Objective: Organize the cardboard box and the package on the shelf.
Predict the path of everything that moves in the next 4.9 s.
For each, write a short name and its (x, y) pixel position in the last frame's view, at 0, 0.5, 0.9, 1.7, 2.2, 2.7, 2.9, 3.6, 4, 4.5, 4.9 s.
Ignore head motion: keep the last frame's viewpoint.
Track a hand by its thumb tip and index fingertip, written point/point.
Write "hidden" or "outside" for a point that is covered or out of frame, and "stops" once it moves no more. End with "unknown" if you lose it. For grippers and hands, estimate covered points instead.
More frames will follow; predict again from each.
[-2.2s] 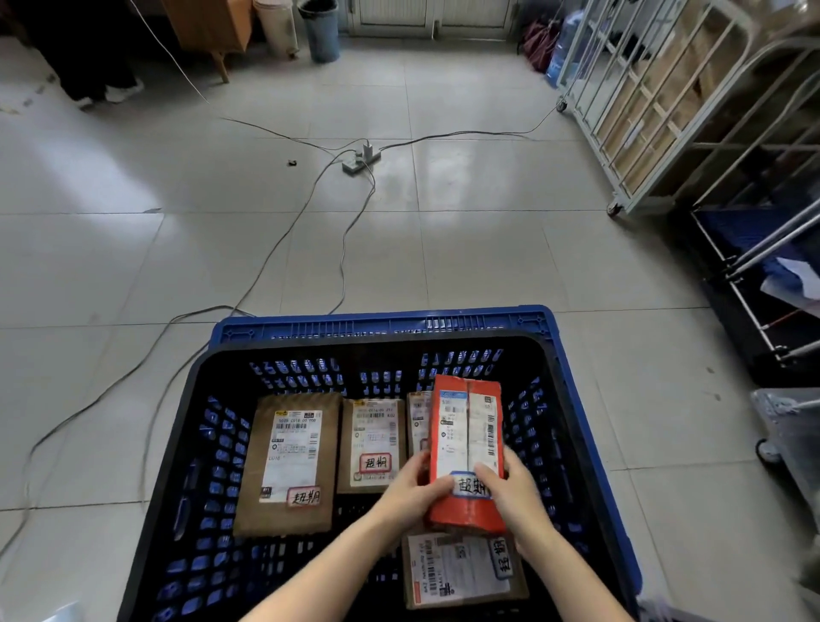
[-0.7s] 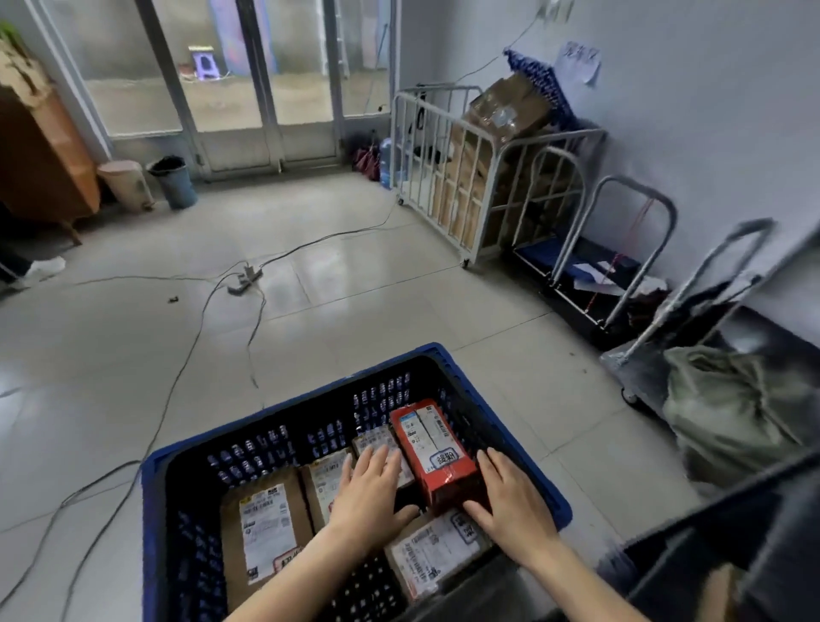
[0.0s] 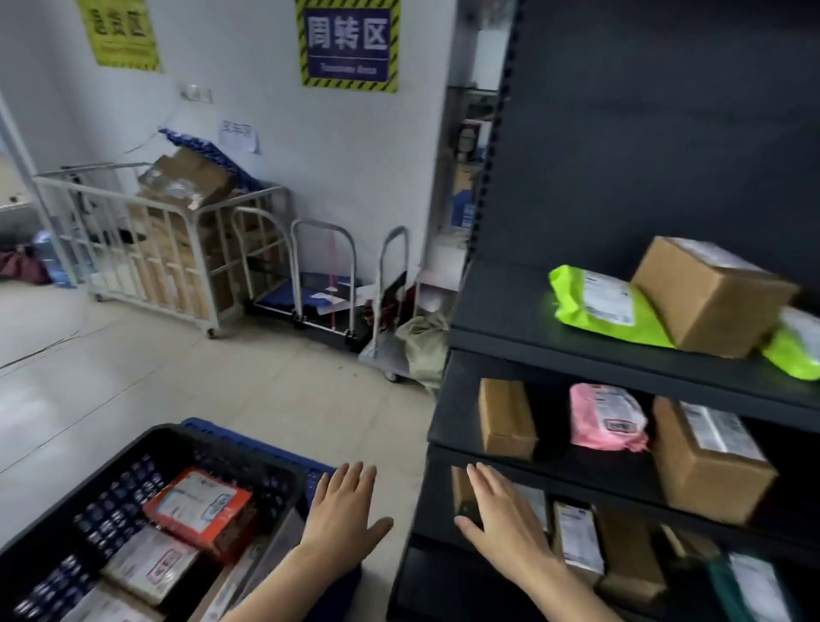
large taped cardboard box: (709, 459) (709, 459) (709, 459) (720, 469) outside outside outside outside stops
pink mailer package: (607, 417) (607, 417) (607, 417) (607, 417) (607, 417) (607, 417) (607, 417) (612, 430) (653, 461) (643, 459) (595, 444)
left hand: (392, 507)/(372, 453) (582, 537)/(553, 475) (686, 562)/(647, 494) (707, 457)/(674, 442) outside (795, 537)/(798, 530) (676, 488)/(672, 480) (603, 440)/(599, 426) (635, 487)/(634, 476) (531, 446)/(494, 417) (536, 434)/(493, 412)
right hand: (453, 507)/(466, 453) (672, 553)/(680, 500) (796, 594)/(803, 541) (757, 466)/(743, 461) outside outside (817, 508)/outside (816, 538)/outside (754, 573)/(757, 533) (656, 471)/(659, 469) (608, 451)/(615, 452)

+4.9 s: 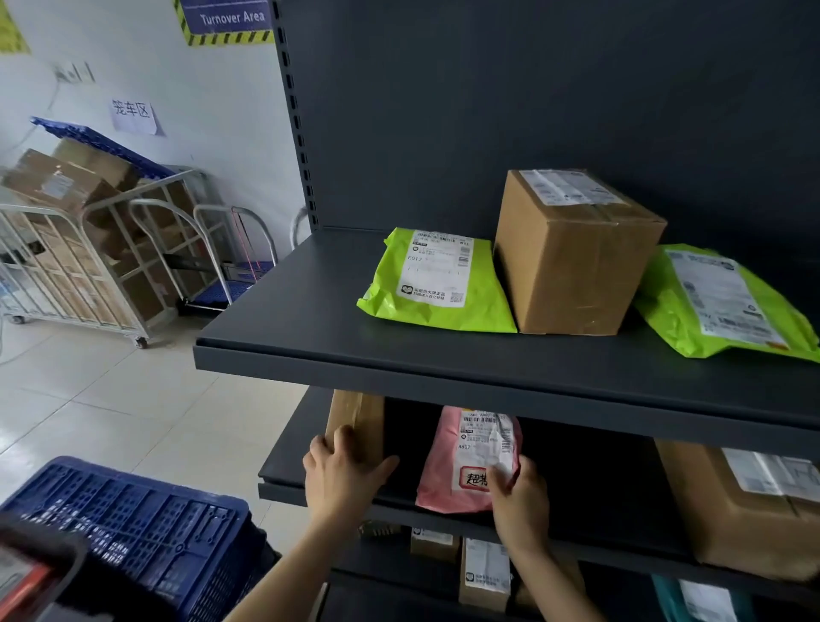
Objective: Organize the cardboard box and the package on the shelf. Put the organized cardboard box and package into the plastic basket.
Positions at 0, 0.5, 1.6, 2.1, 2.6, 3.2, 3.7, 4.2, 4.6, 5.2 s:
pink mailer package: (471, 458) (469, 463) (470, 466) (485, 476) (536, 518) (532, 582) outside outside outside outside
small cardboard box with red sticker and yellow-cornered label: (355, 428) (397, 451) (398, 451) (410, 463) (447, 512) (420, 582) outside outside outside outside
left hand: (394, 454)/(347, 429) (361, 449)/(370, 450) (376, 449)/(371, 436) (385, 492)/(382, 463) (428, 563)/(416, 518) outside/(382, 602) outside outside outside outside
right hand: (489, 465)/(503, 463) (502, 466)/(505, 467) (502, 464)/(510, 453) (521, 497)/(508, 496) (567, 545)/(558, 551) (567, 583)/(556, 592) outside outside outside outside

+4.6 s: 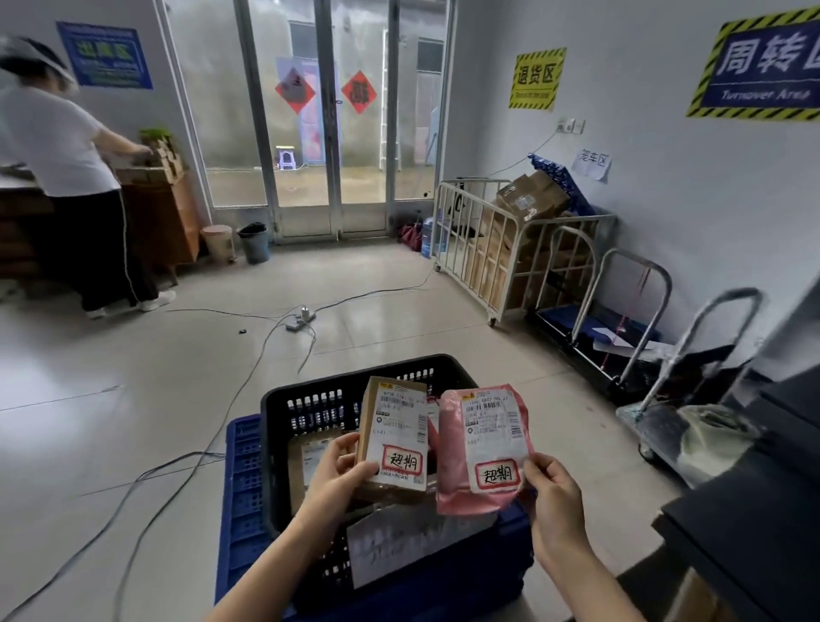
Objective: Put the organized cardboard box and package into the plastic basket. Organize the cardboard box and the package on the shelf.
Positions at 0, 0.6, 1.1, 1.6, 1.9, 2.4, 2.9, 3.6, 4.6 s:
pink mailer package: (483, 449) (414, 412) (401, 421) (402, 433) (406, 444) (406, 434) stops
small cardboard box with red sticker and yellow-cornered label: (395, 437) (323, 434) (352, 442) (366, 445) (368, 449) (368, 437) (370, 439) (370, 439) hidden
left hand: (377, 468)/(366, 441) (316, 447)/(300, 431) (349, 443)/(331, 439) (359, 447)/(345, 440) (361, 448)/(348, 440) (361, 433)/(349, 421) (367, 436)/(357, 407) (423, 505)/(420, 464) outside
right hand: (523, 463)/(516, 461) (440, 410)/(433, 408) (417, 407)/(413, 407) (408, 413)/(410, 415) (420, 419)/(419, 416) (421, 415)/(424, 410) (424, 432)/(433, 410) (503, 539)/(523, 504) outside

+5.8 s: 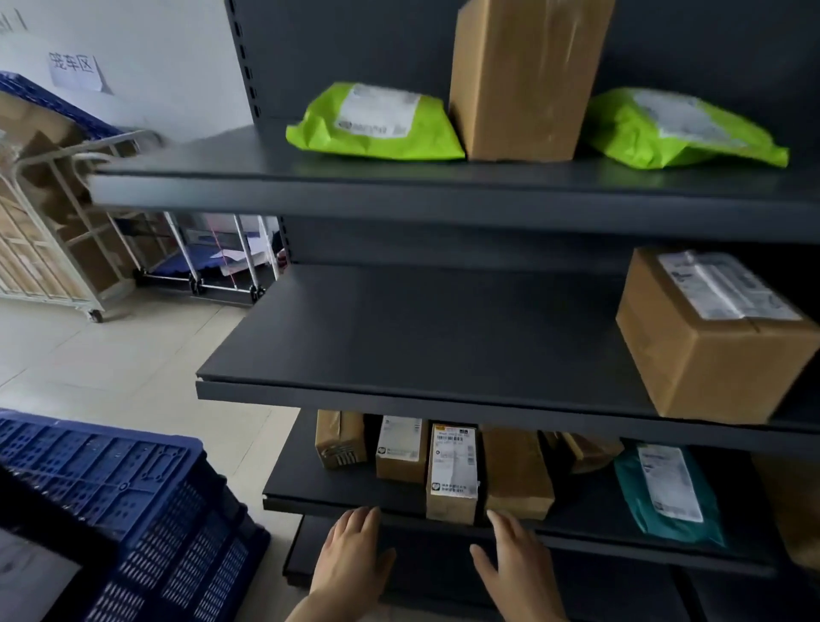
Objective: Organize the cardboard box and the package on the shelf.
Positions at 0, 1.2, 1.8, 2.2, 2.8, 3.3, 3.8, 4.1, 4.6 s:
narrow cardboard box with blue sticker: (341, 437) (341, 437) (339, 437) (339, 456) (351, 456) (340, 450) (394, 438) (405, 445) (406, 443)
wide cardboard box with handwritten label: (516, 472) (516, 472) (527, 473) (517, 467) (516, 472) (524, 474) (525, 489) (522, 478) (523, 483)
small cardboard box with plain white label: (402, 448) (403, 468) (404, 478) stops
slim cardboard box with white label: (452, 472) (463, 458) (464, 466) stops
left hand: (393, 541)/(379, 494) (409, 450)/(396, 425) (346, 437)/(329, 422) (308, 455)/(308, 450) (365, 475)/(323, 450) (350, 472)/(311, 455) (400, 465)/(372, 427) (419, 470)/(383, 430) (422, 478)/(382, 433)
right hand: (468, 535)/(484, 496) (435, 475)/(464, 437) (497, 479)/(524, 454) (492, 476)/(522, 446) (487, 486)/(517, 452) (522, 472)/(547, 454) (518, 475)/(552, 450) (534, 469)/(555, 453) (541, 484)/(551, 474)

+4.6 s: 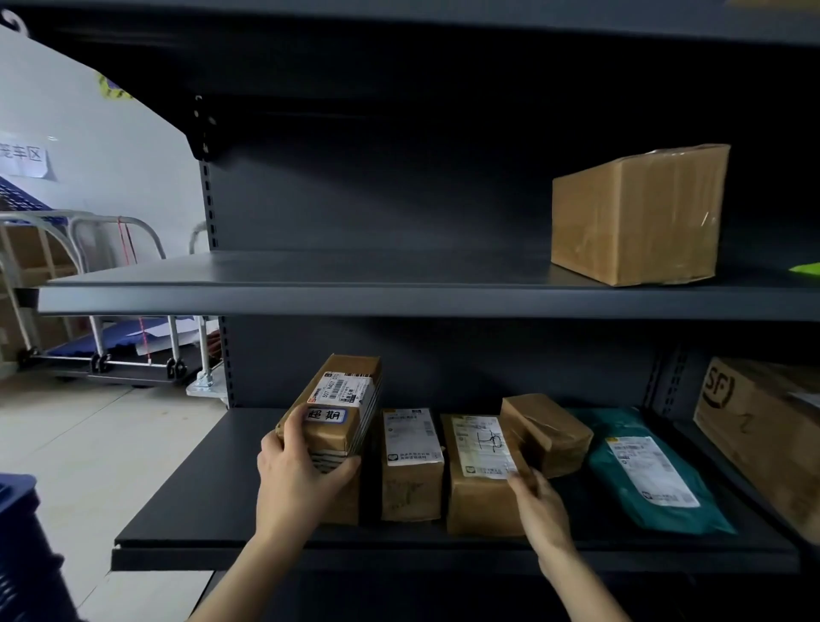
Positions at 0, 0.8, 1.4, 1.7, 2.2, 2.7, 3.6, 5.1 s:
narrow cardboard box with blue sticker: (334, 410) (453, 406) (470, 406) stops
small cardboard box with red sticker and scribbled label: (547, 432) (540, 427) (564, 472) (562, 469) (575, 482) (566, 480) (583, 486) (559, 491)
left hand: (355, 457)/(303, 398) (471, 457)/(427, 396) (490, 454)/(441, 395) (490, 455)/(441, 396) (491, 455)/(442, 397) (489, 454)/(440, 396) (490, 454)/(441, 395) (441, 405)/(422, 406)
right hand: (506, 469)/(517, 465) (538, 451)/(554, 419) (601, 460)/(614, 453) (554, 472)/(576, 440) (594, 475)/(594, 484) (584, 474)/(581, 479) (596, 479)/(585, 444) (575, 473)/(574, 488)

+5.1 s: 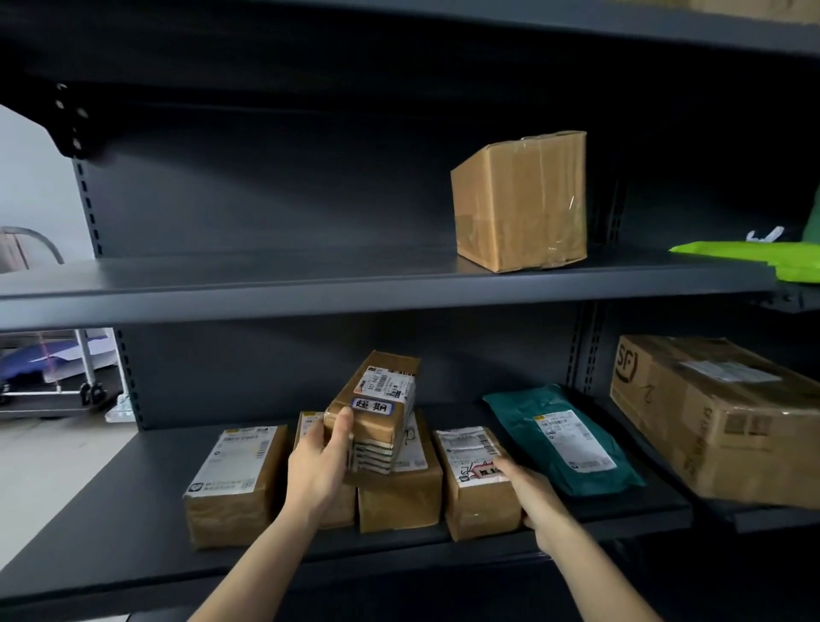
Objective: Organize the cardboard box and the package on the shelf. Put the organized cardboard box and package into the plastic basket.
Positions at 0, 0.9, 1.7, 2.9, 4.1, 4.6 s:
narrow cardboard box with blue sticker: (375, 410) (380, 401) (360, 349) hidden hidden hidden
small cardboard box with red sticker and scribbled label: (477, 480) (451, 397) (528, 392) hidden hidden hidden
left hand: (346, 406)/(335, 409) (365, 418)/(368, 399) (317, 409)/(326, 361) unknown
right hand: (491, 459)/(491, 474) (459, 417)/(474, 387) (553, 433)/(577, 384) unknown

